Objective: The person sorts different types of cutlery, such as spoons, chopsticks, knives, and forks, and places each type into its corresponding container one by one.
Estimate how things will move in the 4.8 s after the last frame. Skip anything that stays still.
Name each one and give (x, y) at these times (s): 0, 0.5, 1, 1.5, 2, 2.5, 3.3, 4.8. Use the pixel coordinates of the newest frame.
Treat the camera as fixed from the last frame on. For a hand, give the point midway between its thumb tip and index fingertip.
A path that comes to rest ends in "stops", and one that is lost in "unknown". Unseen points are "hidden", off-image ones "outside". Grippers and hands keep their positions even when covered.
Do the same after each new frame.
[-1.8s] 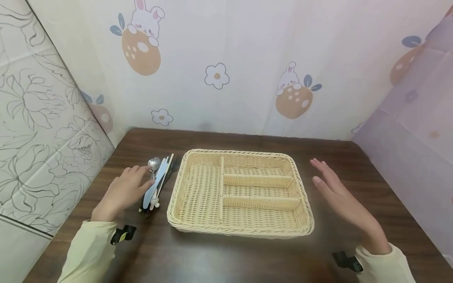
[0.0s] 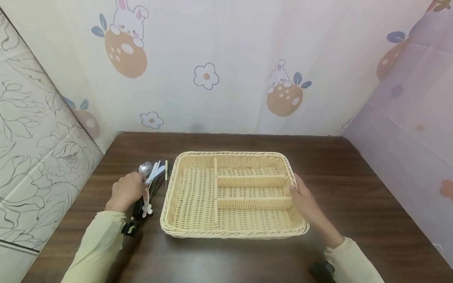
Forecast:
light blue knife: (149, 178) (151, 159) (186, 135) (227, 142) (242, 152) (247, 162) (257, 166) (257, 172)
left hand: (151, 187) (153, 164) (187, 140) (228, 145) (245, 155) (249, 165) (259, 164) (260, 167)

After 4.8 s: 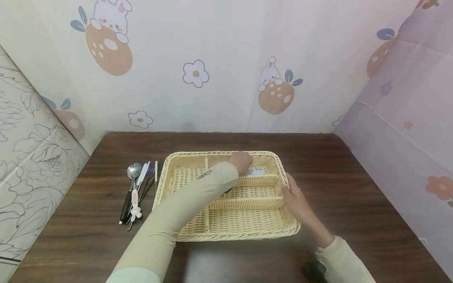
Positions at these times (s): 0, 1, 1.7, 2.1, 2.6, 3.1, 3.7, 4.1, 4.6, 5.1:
black-handled metal spoon: (130, 192) (130, 192) (130, 192) (128, 193) (127, 192) (125, 193) (131, 174) (144, 169) (174, 163) (209, 166)
left hand: (252, 166) (200, 143) unknown

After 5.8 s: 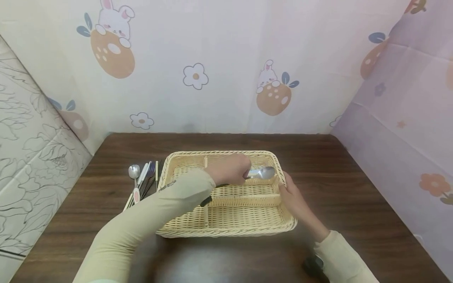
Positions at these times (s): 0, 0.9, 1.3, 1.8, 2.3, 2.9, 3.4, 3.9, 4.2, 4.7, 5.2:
black-handled metal spoon: (239, 179) (238, 190) (242, 192) stops
metal spoon with bunny handle: (136, 192) (136, 192) (136, 192) (136, 192) (136, 192) (136, 192) (136, 192) (136, 192) (137, 191) (137, 192) (135, 182)
left hand: (248, 179) (254, 184) (261, 187) (261, 188) (262, 188) (230, 164) (152, 165) (142, 189) (142, 192) (143, 193) (138, 185)

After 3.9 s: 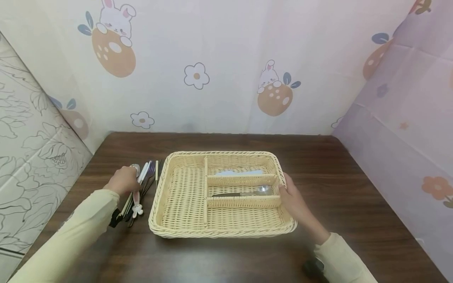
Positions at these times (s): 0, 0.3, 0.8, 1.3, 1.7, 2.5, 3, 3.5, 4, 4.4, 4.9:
metal spoon with bunny handle: (136, 193) (135, 192) (135, 192) (132, 182) (150, 169) (209, 162) (240, 170) (240, 184) (244, 193) stops
left hand: (142, 188) (141, 191) (142, 193) (138, 185) (154, 174) (214, 166) (243, 175) (246, 186) (249, 192) (251, 190) (253, 190)

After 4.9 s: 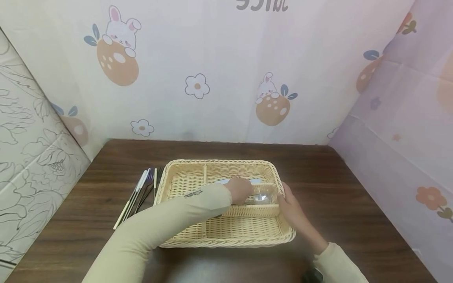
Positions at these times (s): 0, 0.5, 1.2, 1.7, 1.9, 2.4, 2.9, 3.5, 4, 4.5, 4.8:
white-handled metal chopstick: (137, 193) (137, 193) (137, 193) (137, 193) (131, 196) (131, 195) (134, 192) (131, 185) (150, 171) (204, 179) (236, 197)
left hand: (252, 197) (214, 180) (132, 185) (143, 193) (139, 193) (135, 192) (138, 191) (135, 184) (154, 172) (209, 183) (243, 199)

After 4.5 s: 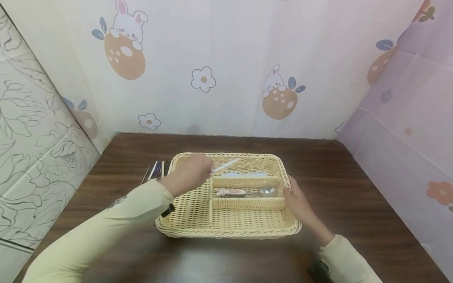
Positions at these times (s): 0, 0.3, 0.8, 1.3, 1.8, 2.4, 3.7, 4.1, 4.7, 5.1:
white-handled metal chopstick: (211, 172) (243, 191) (256, 210) (254, 220) (252, 222) (247, 222) stops
cream-handled metal chopstick: (144, 179) (144, 179) (144, 179) (144, 179) (144, 179) (144, 179) (144, 179) (140, 194) (159, 186) (182, 175)
left hand: (216, 177) (249, 193) (261, 211) (264, 219) (265, 222) (259, 214) (145, 183) (141, 191) unknown

